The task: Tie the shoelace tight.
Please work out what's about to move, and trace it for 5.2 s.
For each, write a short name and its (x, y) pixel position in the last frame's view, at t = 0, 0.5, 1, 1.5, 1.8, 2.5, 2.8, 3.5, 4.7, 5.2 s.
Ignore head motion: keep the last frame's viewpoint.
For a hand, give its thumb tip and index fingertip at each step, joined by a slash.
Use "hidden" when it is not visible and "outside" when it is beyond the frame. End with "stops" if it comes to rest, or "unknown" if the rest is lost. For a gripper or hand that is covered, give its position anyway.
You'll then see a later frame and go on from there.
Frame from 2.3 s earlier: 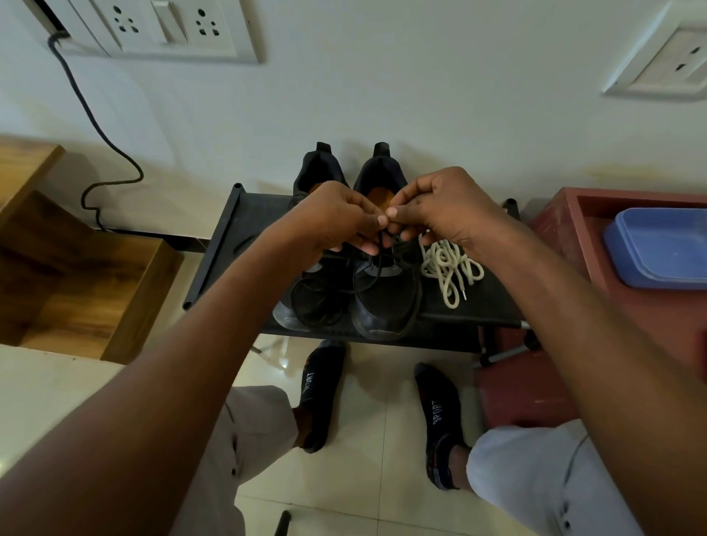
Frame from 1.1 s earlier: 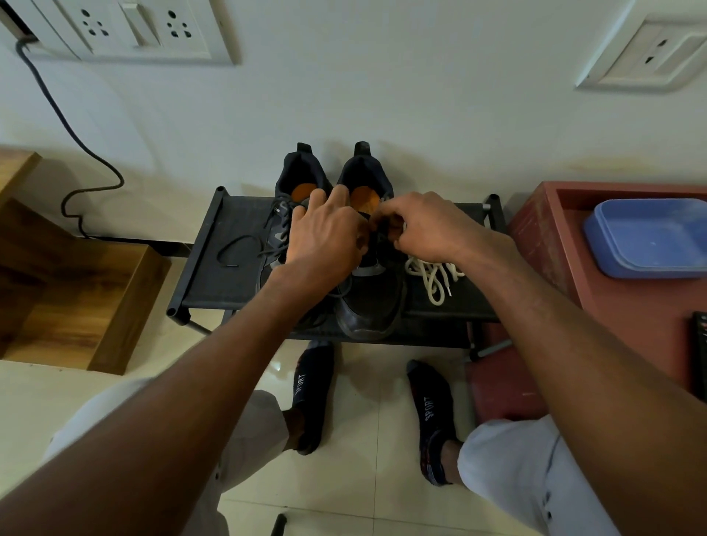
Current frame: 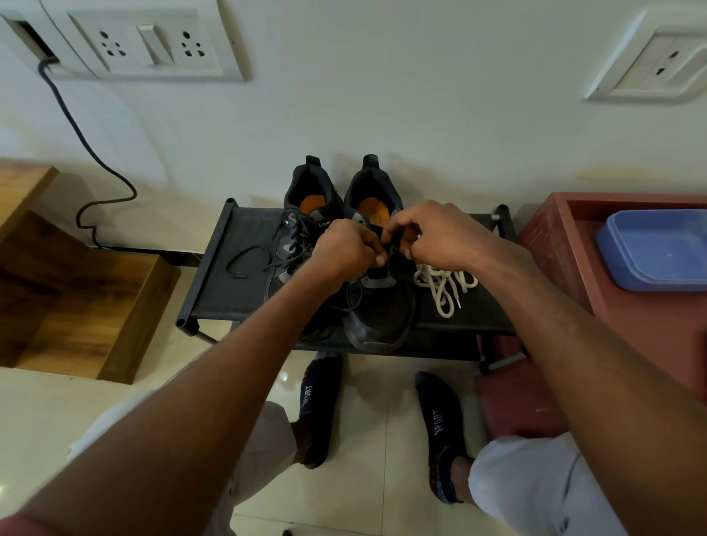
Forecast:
black shoelace: (373, 271) (371, 273) (374, 270) (386, 265) (414, 214) (403, 235) (401, 236) (423, 210) (371, 222) (371, 219)
left hand: (377, 261)/(384, 257) (385, 258)/(381, 246) (370, 252)/(381, 261) (372, 247)/(382, 249) (410, 246)/(400, 222) (377, 237)/(381, 222) (375, 252)/(394, 244) (364, 254)/(381, 249) (364, 181)/(367, 191) (377, 190)/(373, 200)
right hand: (416, 249)/(380, 241) (415, 250)/(380, 240) (408, 252)/(397, 228) (401, 260)/(402, 261) (440, 149)/(437, 155) (419, 190)/(419, 195) (418, 202)/(435, 208) (432, 178)/(438, 182) (416, 221)/(411, 203) (384, 224)/(381, 209)

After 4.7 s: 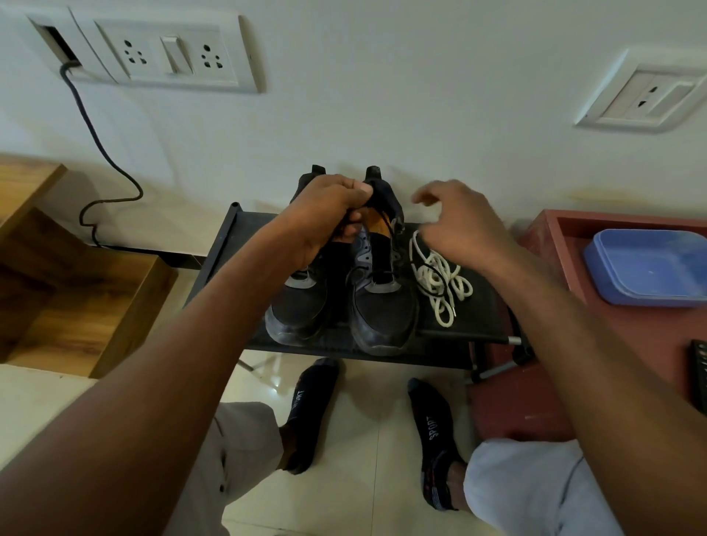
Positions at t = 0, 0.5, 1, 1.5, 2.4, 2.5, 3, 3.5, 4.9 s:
black shoelace: (373, 230) (374, 227) (376, 230) (371, 261) (366, 262) (369, 268) (354, 212) (356, 199) (337, 251)
left hand: (369, 191)/(371, 200) (380, 200)/(376, 209) (367, 207)/(363, 219) (343, 245)/(373, 231) (357, 261)/(348, 259) (365, 269)/(349, 267) (338, 155)/(328, 163) (362, 180)/(366, 194) (299, 218)/(296, 213)
right hand: (416, 230)/(412, 214) (386, 232)/(383, 218) (384, 231)/(378, 226) (378, 256)/(373, 252) (379, 257)/(363, 255) (379, 259)/(363, 256) (359, 239)/(361, 226) (377, 202)/(367, 189) (368, 259)/(366, 260)

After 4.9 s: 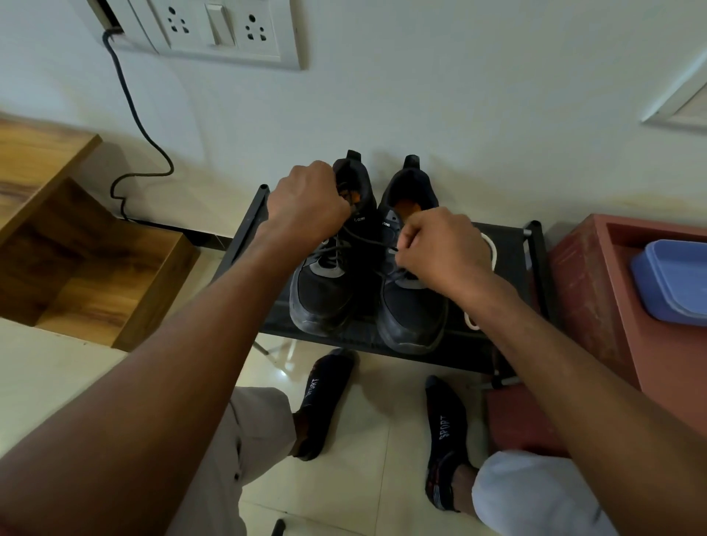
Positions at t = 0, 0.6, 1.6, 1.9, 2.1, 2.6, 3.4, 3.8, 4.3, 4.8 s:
black shoelace: (370, 241) (373, 239) (429, 198) (417, 216) (415, 239) (419, 232) (416, 228) (416, 231) (419, 250) (417, 255)
left hand: (333, 204)/(329, 199) (373, 148)/(383, 152) (438, 169)/(431, 211) (373, 198)/(377, 214) (416, 153)/(422, 181) (431, 174)/(429, 209) (420, 227)/(411, 234) (424, 217)/(423, 224) (415, 239)/(412, 243) (413, 243)/(415, 251)
right hand: (402, 252)/(400, 253) (393, 248)/(388, 218) (496, 149)/(504, 156) (476, 166)/(471, 165) (446, 167)/(447, 180) (432, 180)/(438, 197) (442, 199)/(437, 198) (433, 214)/(429, 204) (456, 241)/(423, 219) (453, 241)/(424, 217)

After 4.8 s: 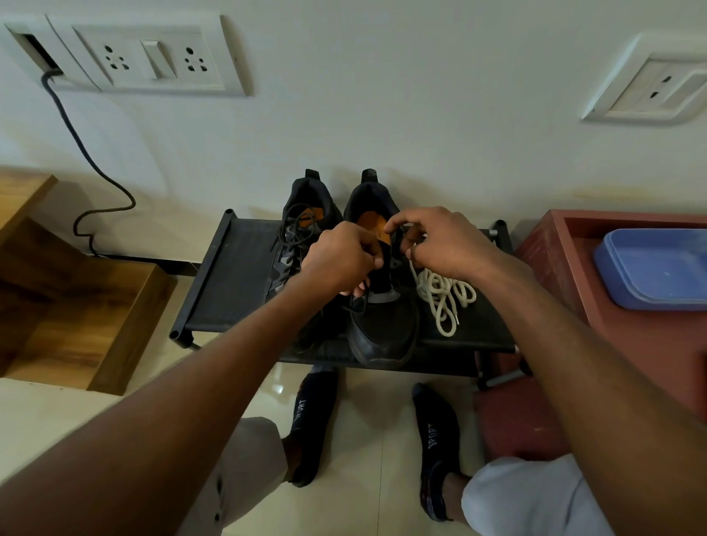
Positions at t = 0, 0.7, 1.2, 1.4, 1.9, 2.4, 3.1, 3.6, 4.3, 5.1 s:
black shoelace: (381, 269) (387, 271) (398, 268) (397, 268) (397, 270) (409, 210) (416, 206) (384, 263) (377, 266) (397, 216)
left hand: (376, 257)/(378, 264) (386, 258)/(385, 250) (385, 261)/(391, 267) (382, 261)/(383, 265) (377, 265)/(382, 272) (401, 233)/(404, 241) (388, 209)/(409, 208) (363, 218)/(371, 216) (360, 267)/(346, 270) (349, 165)/(355, 172)
right hand: (415, 251)/(384, 230) (420, 251)/(385, 229) (411, 268)/(410, 269) (410, 265)/(409, 264) (410, 265)/(409, 268) (438, 144)/(431, 154) (451, 135)/(433, 147) (391, 268)/(407, 269) (390, 258)/(405, 262) (492, 122)/(490, 107)

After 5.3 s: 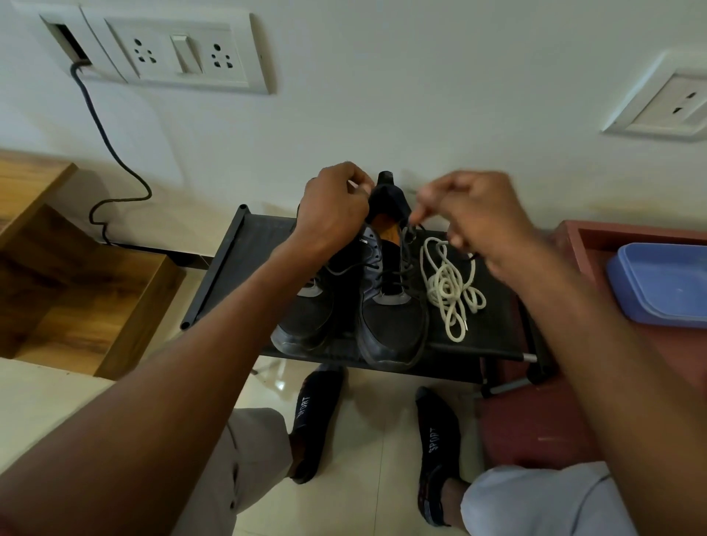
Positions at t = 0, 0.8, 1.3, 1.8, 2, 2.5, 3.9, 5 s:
black shoelace: (395, 243) (380, 257) (380, 253) (379, 257) (375, 238) (374, 205) (341, 218) (355, 239)
left hand: (358, 192)/(375, 189) (354, 248)/(381, 239) (352, 253)/(366, 227) (373, 254)/(366, 253) (370, 209)/(363, 211) (383, 224)/(379, 229) (309, 179)/(328, 163) (346, 187)/(361, 180)
right hand: (425, 203)/(422, 207) (393, 248)/(400, 251) (384, 254)/(380, 249) (388, 257)/(376, 242) (382, 243)/(380, 222) (381, 185)/(378, 180) (355, 270)/(353, 279) (348, 277)/(394, 283)

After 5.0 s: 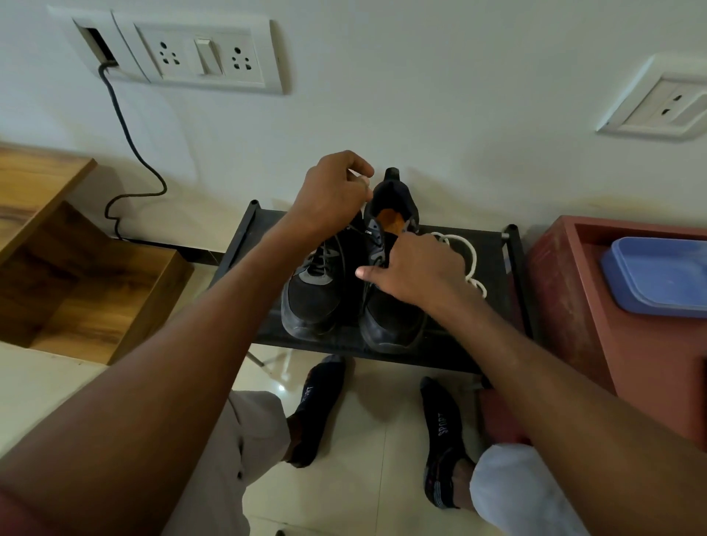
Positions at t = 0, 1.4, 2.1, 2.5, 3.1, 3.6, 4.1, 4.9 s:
black shoelace: (365, 230) (389, 231) (390, 238) (389, 235) (391, 239) (390, 240) (392, 247) (398, 253)
left hand: (357, 181)/(370, 174) (362, 190)/(358, 206) (406, 220)/(403, 215) (392, 224)/(387, 231) (404, 217)/(401, 224) (389, 229)/(389, 234) (392, 234)/(393, 235) (402, 243)/(403, 246)
right hand: (357, 265)/(401, 272) (430, 198)/(420, 196) (416, 204)/(414, 203) (412, 194)/(418, 209) (427, 212)/(411, 208) (427, 240)/(395, 218) (428, 240)/(404, 223) (431, 241)/(407, 216)

